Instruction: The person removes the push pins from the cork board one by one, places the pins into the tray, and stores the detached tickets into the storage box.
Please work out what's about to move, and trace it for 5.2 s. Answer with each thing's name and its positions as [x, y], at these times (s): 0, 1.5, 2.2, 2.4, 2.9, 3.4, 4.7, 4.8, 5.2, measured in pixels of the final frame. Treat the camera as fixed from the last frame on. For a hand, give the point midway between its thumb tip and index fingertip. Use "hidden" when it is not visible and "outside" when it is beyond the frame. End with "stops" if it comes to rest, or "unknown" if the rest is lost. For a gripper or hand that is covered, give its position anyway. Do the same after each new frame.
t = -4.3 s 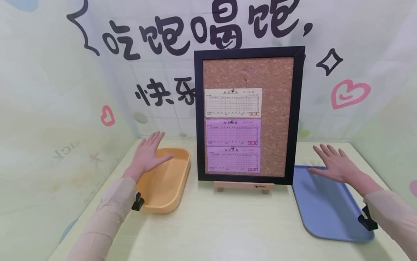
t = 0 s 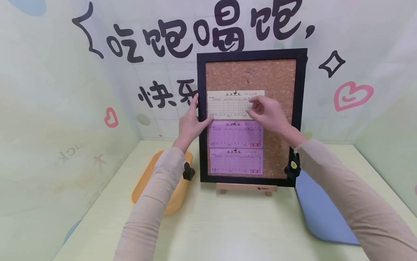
small dark push pin: [235, 93] [235, 92] [236, 92] [235, 92] [235, 92] [236, 93] [244, 104] [244, 104] [247, 106]
right hand: [242, 106] [232, 92] [231, 92] [231, 92] [231, 93] [230, 92] [239, 104] [239, 105] [242, 106]

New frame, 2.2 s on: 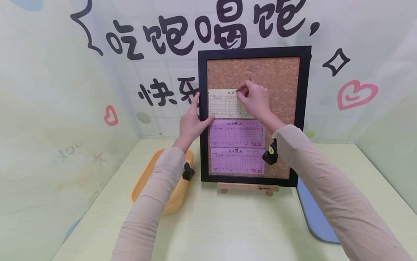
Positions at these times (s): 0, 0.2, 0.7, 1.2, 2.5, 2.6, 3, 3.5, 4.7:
small dark push pin: [238, 91] [237, 91] [237, 90] [238, 91] [246, 103] [246, 103] [249, 105] stops
left hand: [200, 104] [200, 104] [201, 104] [200, 104] [201, 104] [200, 104] [200, 104] [205, 94] [208, 93]
right hand: [233, 91] [232, 91] [232, 91] [232, 91] [241, 103] [241, 104] [244, 105] stops

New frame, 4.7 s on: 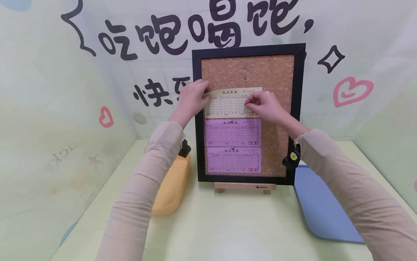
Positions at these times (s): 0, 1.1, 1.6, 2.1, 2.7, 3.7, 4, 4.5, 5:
cream paper ticket: [233, 103] [230, 104] [212, 109] [191, 120] [171, 140] [165, 164] [163, 166] [165, 171] [169, 178]
small dark push pin: [245, 104] [254, 111] [273, 124] [292, 140] [301, 157] [312, 178] [313, 182] [313, 185] [314, 188]
left hand: [202, 92] [197, 96] [180, 106] [159, 119] [139, 140] [136, 167] [133, 172] [138, 178] [147, 185]
right hand: [240, 105] [249, 112] [268, 124] [286, 141] [295, 158] [305, 178] [307, 182] [306, 185] [308, 187]

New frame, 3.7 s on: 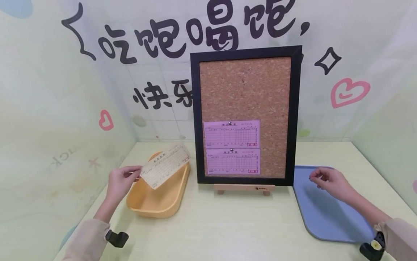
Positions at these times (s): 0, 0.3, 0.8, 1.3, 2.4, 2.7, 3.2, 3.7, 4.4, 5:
cream paper ticket: [164, 166] [162, 168] [164, 173] [168, 180] [171, 183] [171, 183] [169, 173] stops
small dark push pin: [310, 178] [312, 182] [312, 185] [313, 188] [312, 195] [312, 195] [314, 197] stops
left hand: [136, 169] [133, 174] [138, 180] [147, 187] [153, 192] [152, 193] [152, 192] [167, 172] [190, 142] [196, 133]
right hand: [304, 178] [305, 182] [305, 185] [307, 187] [306, 196] [306, 196] [309, 193] [308, 180] [287, 164] [267, 158]

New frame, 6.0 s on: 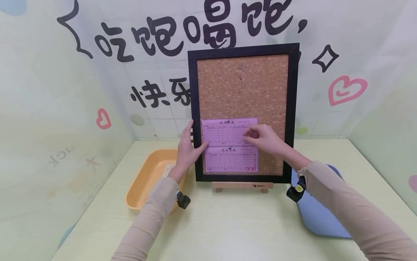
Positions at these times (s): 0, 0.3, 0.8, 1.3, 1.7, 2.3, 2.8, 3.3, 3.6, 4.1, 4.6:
small dark push pin: [228, 121] [228, 121] [228, 121] [228, 121] [228, 121] [228, 121] [227, 121] [228, 122] [230, 124] [236, 129] [240, 131]
right hand: [238, 138] [233, 133] [226, 124] [223, 122] [223, 121] [223, 122] [223, 122] [223, 123] [224, 126] [231, 129] [235, 132]

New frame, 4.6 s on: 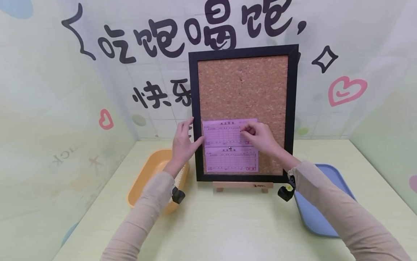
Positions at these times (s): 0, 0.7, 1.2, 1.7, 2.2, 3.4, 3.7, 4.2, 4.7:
purple paper ticket: [230, 133] [230, 133] [230, 133] [231, 133] [231, 133] [198, 136] [188, 142] [172, 152] [162, 162]
small dark push pin: [240, 131] [240, 132] [239, 132] [240, 132] [240, 133] [273, 148] [284, 153] [297, 164] [304, 170]
left hand: [193, 127] [201, 125] [201, 127] [202, 126] [201, 126] [166, 135] [156, 141] [141, 156] [134, 168]
right hand: [235, 132] [235, 133] [235, 133] [235, 133] [235, 134] [268, 150] [280, 154] [292, 164] [299, 171]

